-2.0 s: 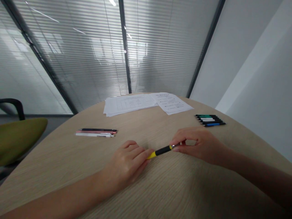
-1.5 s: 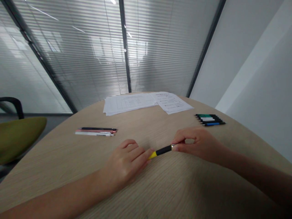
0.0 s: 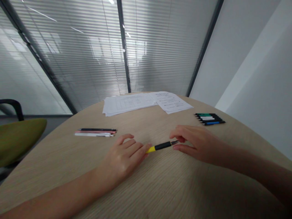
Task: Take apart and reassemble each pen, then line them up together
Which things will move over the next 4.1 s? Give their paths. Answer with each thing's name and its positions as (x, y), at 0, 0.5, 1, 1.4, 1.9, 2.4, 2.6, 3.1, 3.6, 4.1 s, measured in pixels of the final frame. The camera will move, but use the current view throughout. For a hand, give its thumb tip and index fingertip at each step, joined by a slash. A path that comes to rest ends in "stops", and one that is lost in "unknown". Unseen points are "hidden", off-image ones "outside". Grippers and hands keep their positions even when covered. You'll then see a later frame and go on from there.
yellow and black pen: (153, 148) (153, 150) (154, 151) (155, 152) (154, 151) (155, 154) (155, 155) (155, 156) (165, 180) (165, 157)
left hand: (145, 152)/(151, 147) (145, 154)/(151, 149) (144, 155)/(151, 150) (144, 155)/(151, 150) (144, 156)/(150, 151) (144, 158)/(151, 152) (143, 157)/(151, 152) (138, 160)/(151, 153) (151, 188)/(161, 178) (151, 163)/(157, 158)
right hand: (174, 145)/(171, 142) (173, 146)/(174, 145) (175, 148)/(177, 149) (175, 150)/(181, 153) (175, 149)/(179, 151) (175, 154)/(181, 155) (175, 157)/(184, 162) (172, 160)/(181, 174) (163, 190)/(167, 186) (170, 160)/(169, 163)

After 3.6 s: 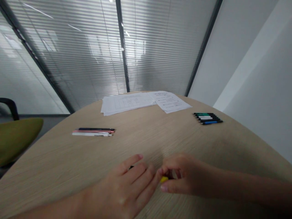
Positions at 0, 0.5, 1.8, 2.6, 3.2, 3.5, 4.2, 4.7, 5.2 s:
yellow and black pen: (163, 179) (164, 156) (212, 128) (211, 125) (212, 123) (211, 125) (211, 125) (211, 127) (211, 124)
left hand: (149, 188)/(159, 177) (149, 163)/(156, 157) (146, 157)/(154, 153) (148, 158)/(154, 152) (150, 166)/(152, 140) (150, 166)/(151, 141) (149, 166)/(150, 141) unknown
right hand: (161, 189)/(166, 185) (168, 159)/(167, 162) (214, 128)/(205, 108) (215, 101)/(222, 117) (217, 96)/(223, 116) (216, 100)/(223, 117) (217, 95)/(222, 117) (215, 99)/(224, 119) (216, 96)/(223, 118)

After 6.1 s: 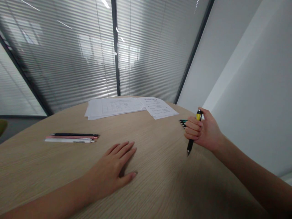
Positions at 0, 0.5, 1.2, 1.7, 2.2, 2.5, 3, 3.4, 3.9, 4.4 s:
yellow and black pen: (194, 133) (196, 125) (202, 122) (203, 127) (198, 133) (199, 133) (200, 134) (200, 132) stops
right hand: (197, 108)/(203, 126) (199, 103)/(197, 117) (212, 97)/(211, 117) (196, 126)/(194, 124) (197, 135)/(194, 134) (197, 135)/(194, 134) (201, 135)/(198, 135) (204, 133)/(200, 134) (205, 131)/(202, 131) (203, 130)/(201, 132)

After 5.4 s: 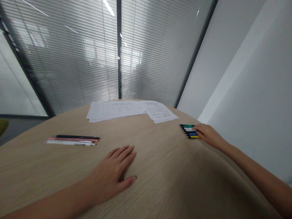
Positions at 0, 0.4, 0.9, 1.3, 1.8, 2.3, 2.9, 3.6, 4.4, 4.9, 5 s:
black and navy pen: (77, 137) (77, 137) (77, 137) (77, 137) (76, 137) (86, 132) (135, 124) (118, 143) (114, 143) stops
small metal pen tip cone: hidden hidden hidden hidden hidden hidden (140, 144) (115, 171) (114, 168) stops
left hand: (133, 178)/(137, 154) (133, 178)/(136, 156) (134, 155)/(133, 150) (93, 133)/(98, 136) (89, 138)/(93, 140) (104, 126)/(106, 130) (127, 110)/(127, 111) (124, 111)/(127, 119) (122, 112)/(126, 113) (122, 114)/(124, 115) (122, 114)/(124, 114)
right hand: (196, 131)/(192, 131) (169, 147)/(163, 137) (162, 155)/(157, 143) (162, 155)/(157, 144) (163, 155)/(158, 145) (163, 155)/(159, 145) (163, 155)/(159, 144) (164, 155)/(159, 147) stops

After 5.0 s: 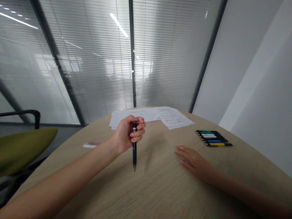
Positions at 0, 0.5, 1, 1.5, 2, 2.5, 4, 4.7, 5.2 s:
black and navy pen: (135, 146) (135, 145) (134, 144) (137, 144) (158, 151) (169, 145) (169, 149) stops
small metal pen tip cone: (135, 168) (134, 167) (132, 166) (141, 166) (171, 164) hidden (188, 149) stops
left hand: (139, 121)/(140, 121) (140, 120)/(139, 122) (140, 119)/(140, 121) (136, 119)/(138, 122) (147, 136)/(147, 135) (157, 136)/(161, 141) (160, 147)/(157, 151) (161, 149)/(160, 150) (160, 149)/(160, 149)
right hand: (181, 162)/(175, 153) (181, 162)/(175, 153) (181, 162)/(175, 153) (182, 162)/(175, 153) (177, 172)/(172, 168) (185, 154)/(187, 164) (187, 151)/(187, 153) (187, 148)/(192, 159) (187, 147)/(189, 160)

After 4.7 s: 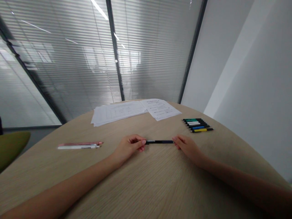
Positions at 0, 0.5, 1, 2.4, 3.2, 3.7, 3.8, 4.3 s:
black and navy pen: (156, 142) (156, 140) (155, 139) (155, 140) (147, 135) (153, 151) stops
left hand: (147, 142)/(146, 143) (146, 142)/(146, 142) (145, 140)/(144, 140) (145, 139)/(144, 140) (138, 132)/(137, 135) (144, 147)/(143, 148) (143, 149)/(143, 149) (146, 152)/(146, 151)
right hand: (173, 138)/(178, 147) (173, 137)/(175, 149) (172, 137)/(172, 143) (172, 139)/(174, 146) (172, 139)/(174, 139) (171, 140)/(173, 140) (171, 141)/(173, 140) (170, 148)/(171, 146)

